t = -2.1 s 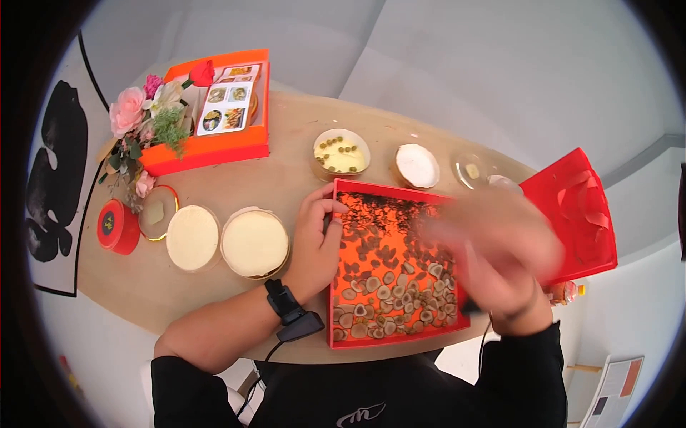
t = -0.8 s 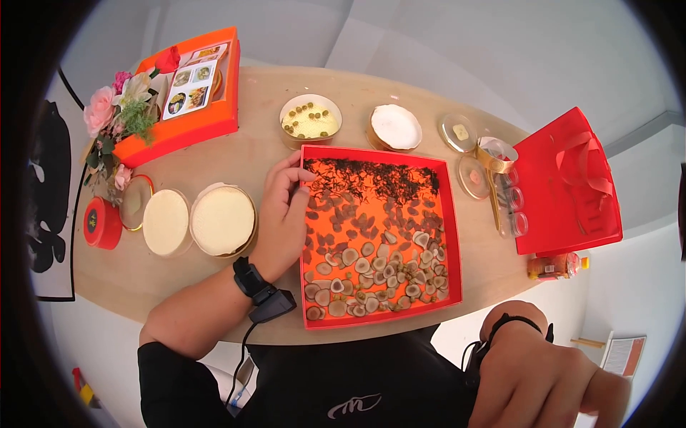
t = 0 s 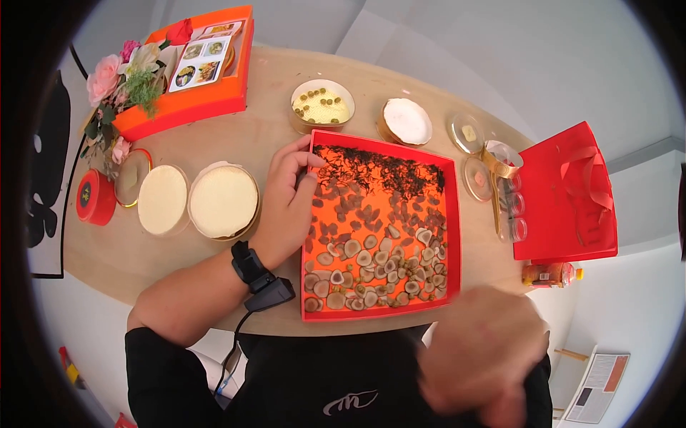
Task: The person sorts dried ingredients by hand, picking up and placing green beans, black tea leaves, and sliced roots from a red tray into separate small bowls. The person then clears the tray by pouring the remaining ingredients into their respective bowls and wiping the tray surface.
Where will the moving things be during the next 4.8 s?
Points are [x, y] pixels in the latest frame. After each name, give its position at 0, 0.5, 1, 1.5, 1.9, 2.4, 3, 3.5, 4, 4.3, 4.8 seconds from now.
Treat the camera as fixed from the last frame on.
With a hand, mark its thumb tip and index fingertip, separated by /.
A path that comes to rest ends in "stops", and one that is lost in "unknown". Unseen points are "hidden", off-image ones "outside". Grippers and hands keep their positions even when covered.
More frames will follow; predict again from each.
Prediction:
right hand: [429, 400]/[415, 380] [358, 292]/[347, 266] [362, 294]/[353, 273] [337, 305]/[326, 289] [337, 298]/[325, 290] [358, 215]/[356, 204] [332, 97]/[326, 93] [329, 99]/[321, 92] [334, 91]/[329, 85] [391, 121]/[383, 115] [418, 277]/[414, 259]

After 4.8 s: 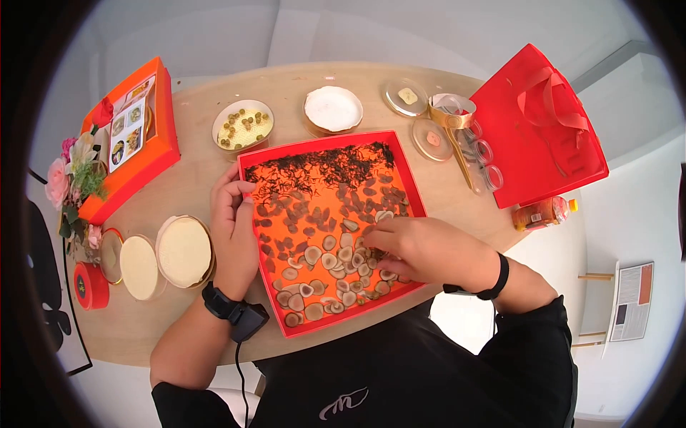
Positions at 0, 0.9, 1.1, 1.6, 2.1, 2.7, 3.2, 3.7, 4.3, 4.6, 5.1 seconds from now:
right hand: [385, 265]/[376, 248] [369, 241]/[361, 231] [326, 178]/[323, 171] [247, 128]/[243, 121] [248, 124]/[242, 114] [310, 207]/[296, 196] [365, 294]/[360, 288] [377, 303]/[358, 301] [384, 296]/[353, 301] [378, 298]/[356, 299] [374, 307]/[361, 304]

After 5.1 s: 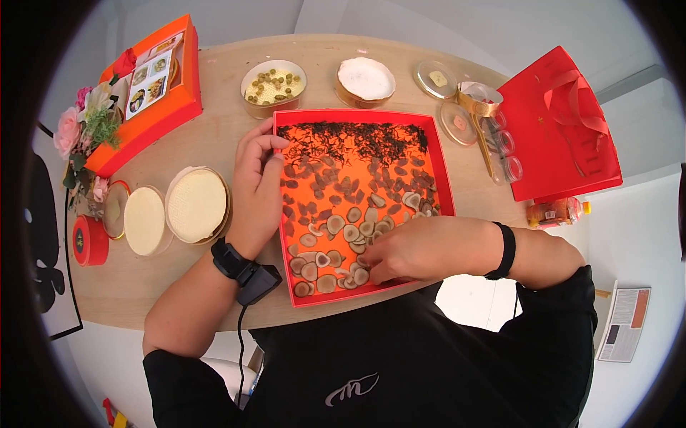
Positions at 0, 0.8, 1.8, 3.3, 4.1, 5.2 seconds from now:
right hand: [394, 280]/[380, 277] [389, 283]/[388, 281] [274, 84]/[266, 78] [440, 191]/[428, 178] [440, 196]/[435, 187] [402, 160]/[389, 145]

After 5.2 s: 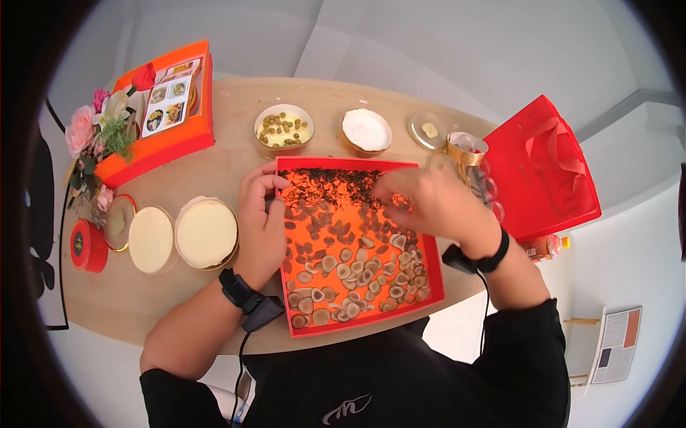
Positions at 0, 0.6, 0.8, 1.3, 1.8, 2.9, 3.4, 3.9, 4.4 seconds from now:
pinch of green beans: [377, 203] [298, 121] [297, 124] hidden hidden hidden hidden hidden hidden
right hand: [395, 207]/[384, 193] [300, 116]/[296, 106] [301, 115]/[299, 106] [419, 256]/[409, 245] [433, 276]/[428, 272] [416, 279]/[414, 269] [410, 278]/[408, 269] [396, 295]/[396, 286] [390, 295]/[388, 290]

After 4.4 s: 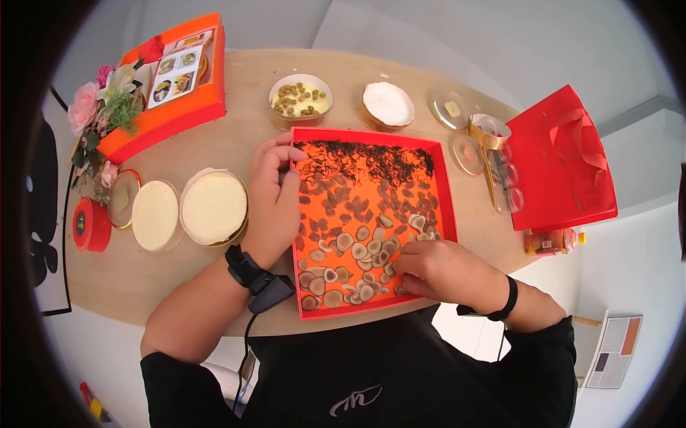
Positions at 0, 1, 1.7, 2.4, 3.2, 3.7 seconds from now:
right hand: [408, 279]/[405, 273] [309, 95]/[302, 93] [339, 97]/[329, 91] [445, 283]/[439, 279] [427, 293]/[423, 291] [425, 301]/[416, 299]

